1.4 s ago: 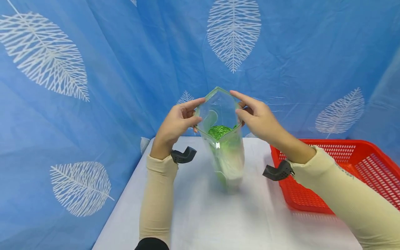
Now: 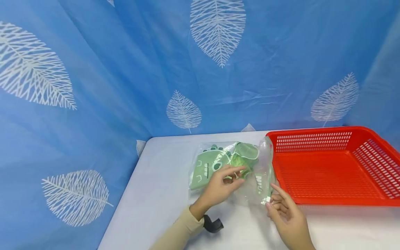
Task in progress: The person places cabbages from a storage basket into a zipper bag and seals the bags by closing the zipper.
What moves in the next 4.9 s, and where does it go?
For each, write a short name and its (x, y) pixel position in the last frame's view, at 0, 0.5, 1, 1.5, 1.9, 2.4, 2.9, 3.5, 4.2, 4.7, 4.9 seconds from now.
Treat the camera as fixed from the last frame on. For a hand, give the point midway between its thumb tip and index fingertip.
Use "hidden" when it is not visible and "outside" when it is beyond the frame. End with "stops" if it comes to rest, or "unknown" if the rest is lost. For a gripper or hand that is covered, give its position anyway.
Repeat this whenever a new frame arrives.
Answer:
clear zipper bag with green dinosaur print, containing cabbage: (234, 170) (234, 170) (234, 169) (230, 168) (229, 168) (229, 167) (228, 168) (229, 174) (229, 174) (234, 178) (236, 176)
left hand: (249, 175) (262, 202) (260, 199) (251, 193) (250, 192) (249, 190) (249, 191) (251, 200) (256, 198) (261, 203) (246, 195)
right hand: (271, 195) (270, 201) (267, 202) (254, 191) (255, 181) (256, 173) (255, 172) (258, 179) (261, 178) (267, 179) (268, 177)

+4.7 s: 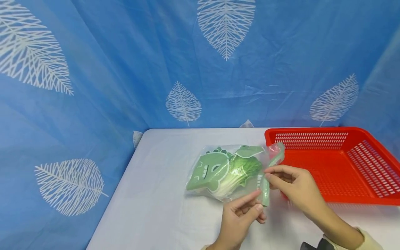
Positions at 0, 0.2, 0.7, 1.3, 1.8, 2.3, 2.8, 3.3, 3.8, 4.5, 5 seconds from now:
clear zipper bag with green dinosaur print, containing cabbage: (234, 173) (235, 171) (230, 169) (231, 170) (204, 176) (205, 177) (208, 175) stops
left hand: (260, 198) (245, 190) (191, 169) (192, 176) (160, 168) (189, 177) (243, 209) (244, 204) (246, 205) stops
right hand: (267, 175) (268, 173) (254, 174) (255, 177) (242, 189) (242, 191) (245, 188) (246, 189) (248, 191) (251, 194) (254, 178)

